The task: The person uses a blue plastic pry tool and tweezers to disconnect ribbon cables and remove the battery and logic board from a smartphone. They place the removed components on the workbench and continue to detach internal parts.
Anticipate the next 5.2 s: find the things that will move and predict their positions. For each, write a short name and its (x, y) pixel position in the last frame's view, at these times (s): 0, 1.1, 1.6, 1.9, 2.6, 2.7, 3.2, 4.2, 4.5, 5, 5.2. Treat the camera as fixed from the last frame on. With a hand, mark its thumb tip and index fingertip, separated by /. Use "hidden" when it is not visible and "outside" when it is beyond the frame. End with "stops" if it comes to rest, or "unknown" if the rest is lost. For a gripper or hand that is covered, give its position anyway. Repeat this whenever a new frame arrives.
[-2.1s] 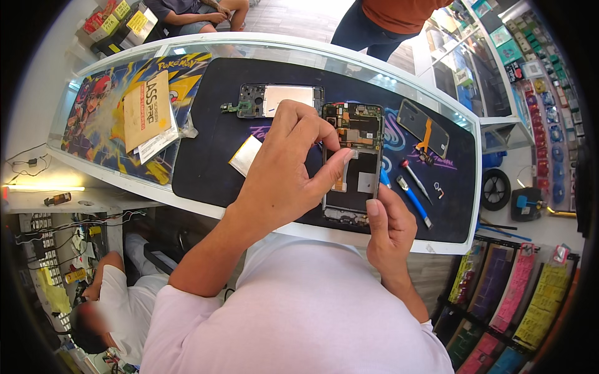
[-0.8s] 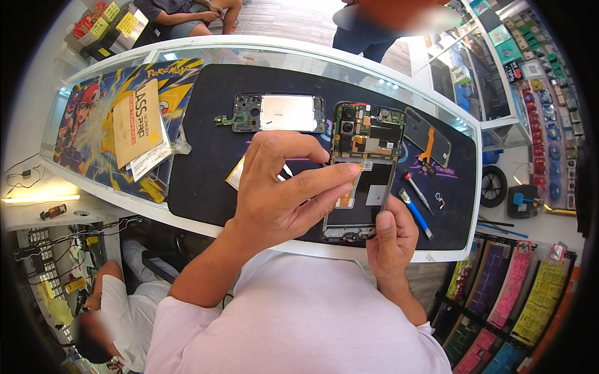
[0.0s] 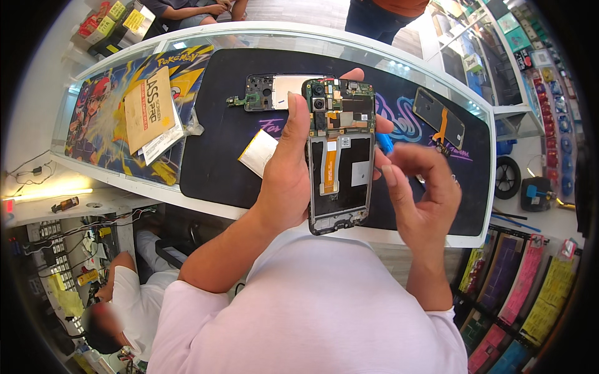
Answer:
smartphone frame with screen: (340, 155) (356, 200) (363, 204) (365, 200) (363, 197) (363, 197) (365, 195) (368, 186) (370, 183) (370, 189) (371, 191)
green logic board: (341, 107) (363, 143) (371, 147) (369, 143) (368, 145) (368, 145) (368, 145) (376, 130) (379, 122) (383, 118) (389, 117)
left hand: (275, 90)/(354, 74) (302, 117)/(389, 137) (319, 115)/(398, 142) (330, 115)/(394, 146) (330, 118)/(392, 149) (327, 120)/(390, 150) (326, 125)/(392, 150) (325, 114)/(395, 142) (328, 107)/(395, 134) (324, 108)/(402, 141) (331, 108)/(405, 140)
right hand: (381, 169)/(396, 148) (396, 171)/(377, 129) (400, 170)/(378, 126) (397, 168)/(369, 117) (394, 169)/(369, 122) (393, 170)/(370, 122) (387, 171)/(378, 121) (405, 152)/(399, 124) (407, 140)/(403, 118) (420, 138)/(413, 114) (427, 138)/(417, 116)

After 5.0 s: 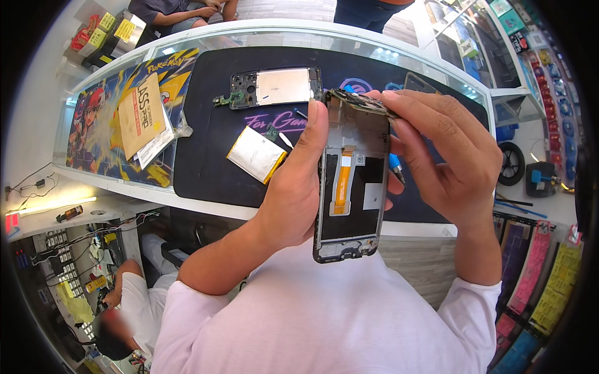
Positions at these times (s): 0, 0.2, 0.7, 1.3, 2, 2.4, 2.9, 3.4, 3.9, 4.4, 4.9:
smartphone frame with screen: (354, 178) (355, 180) (354, 187) (350, 195) (357, 201) (357, 192) (364, 167) (368, 133) (338, 146) (347, 167) (391, 174)
green logic board: (360, 103) (363, 103) (362, 99) (382, 87) (406, 94) (401, 100) (417, 137) (417, 125) (466, 139) (478, 161) (489, 189)
left hand: (298, 98)/(387, 126) (304, 97)/(389, 125) (305, 95)/(392, 121) (297, 102)/(391, 127) (306, 105)/(399, 133) (313, 100)/(393, 131) (350, 140)/(371, 93) (357, 157)/(369, 84) (296, 98)/(334, 63) (287, 97)/(360, 78) (380, 134)/(403, 102)
right hand: (404, 121)/(390, 95) (409, 120)/(396, 97) (415, 108)/(401, 85) (423, 75)/(404, 67) (432, 72)/(412, 75) (412, 119)/(405, 85) (392, 130)/(398, 106) (391, 132)/(407, 109) (436, 140)/(457, 121) (488, 156)/(469, 135) (495, 186)/(478, 171)

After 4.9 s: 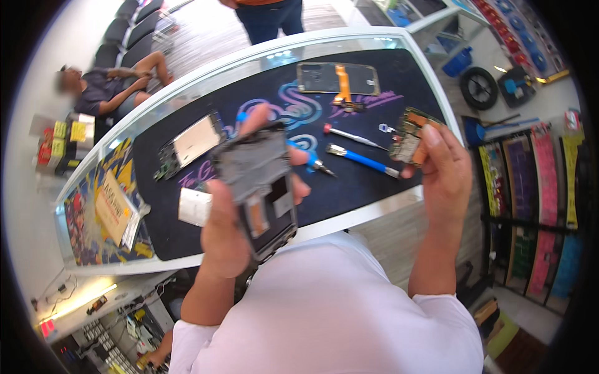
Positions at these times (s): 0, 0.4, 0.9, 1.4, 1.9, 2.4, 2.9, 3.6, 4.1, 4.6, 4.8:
smartphone frame with screen: (259, 192) (318, 180) (272, 202) (267, 217) (235, 213) (201, 206) (196, 222) (174, 218) (174, 215) (169, 212) (168, 209)
green logic board: (415, 138) (431, 123) (418, 123) (415, 122) (409, 123) (399, 124) (399, 124) hidden hidden hidden hidden
dark metal tweezers: (222, 163) (222, 163) (222, 163) (222, 163) (222, 163) (222, 163) (257, 182) (185, 114) (146, 173) (143, 174) (141, 173)
left hand: (201, 177)/(261, 112) (349, 225)/(339, 135) (191, 153)/(289, 118) (174, 166)/(279, 126) (164, 181)/(231, 131) (145, 187)/(185, 142) (136, 192)/(188, 148) (117, 207)/(169, 154) (115, 211)/(175, 148) (116, 221)/(170, 146) (118, 219)/(169, 145)
right hand: (432, 127)/(409, 122) (436, 110)/(429, 108) (419, 113)/(423, 104) (419, 114)/(424, 102) (387, 127)/(383, 122) (332, 152)/(324, 142) (282, 166)/(260, 174) (221, 124)/(210, 105) (194, 167)/(164, 152) (197, 164)/(146, 159) (192, 162)/(144, 157)

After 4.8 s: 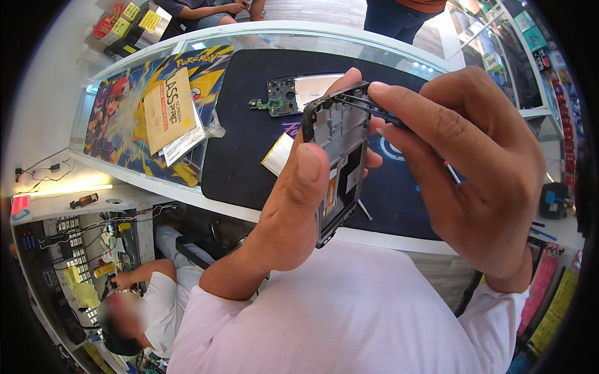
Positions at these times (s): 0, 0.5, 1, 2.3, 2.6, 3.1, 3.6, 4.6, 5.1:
smartphone frame with screen: (339, 165) (345, 169) (351, 181) (355, 144) (368, 144) (354, 168) (357, 171) (364, 168) (363, 163)
dark metal tweezers: (382, 111) (390, 117) (413, 129) (464, 117) (453, 135) (440, 126) (427, 115) (418, 100) (437, 105)
left hand: (291, 143)/(344, 88) (290, 131)/(351, 85) (290, 127)/(365, 97) (408, 211)/(371, 80) (403, 199)/(395, 98) (297, 98)/(378, 98) (301, 115)/(387, 123) (320, 108)/(387, 120) (313, 99)/(378, 87)
right hand: (402, 135)/(374, 91) (400, 136)/(384, 104) (399, 144)/(393, 114) (427, 144)/(430, 109) (433, 157)/(430, 128) (429, 144)/(420, 97) (428, 134)/(412, 93) (413, 116)/(402, 96) (420, 123)/(404, 91)

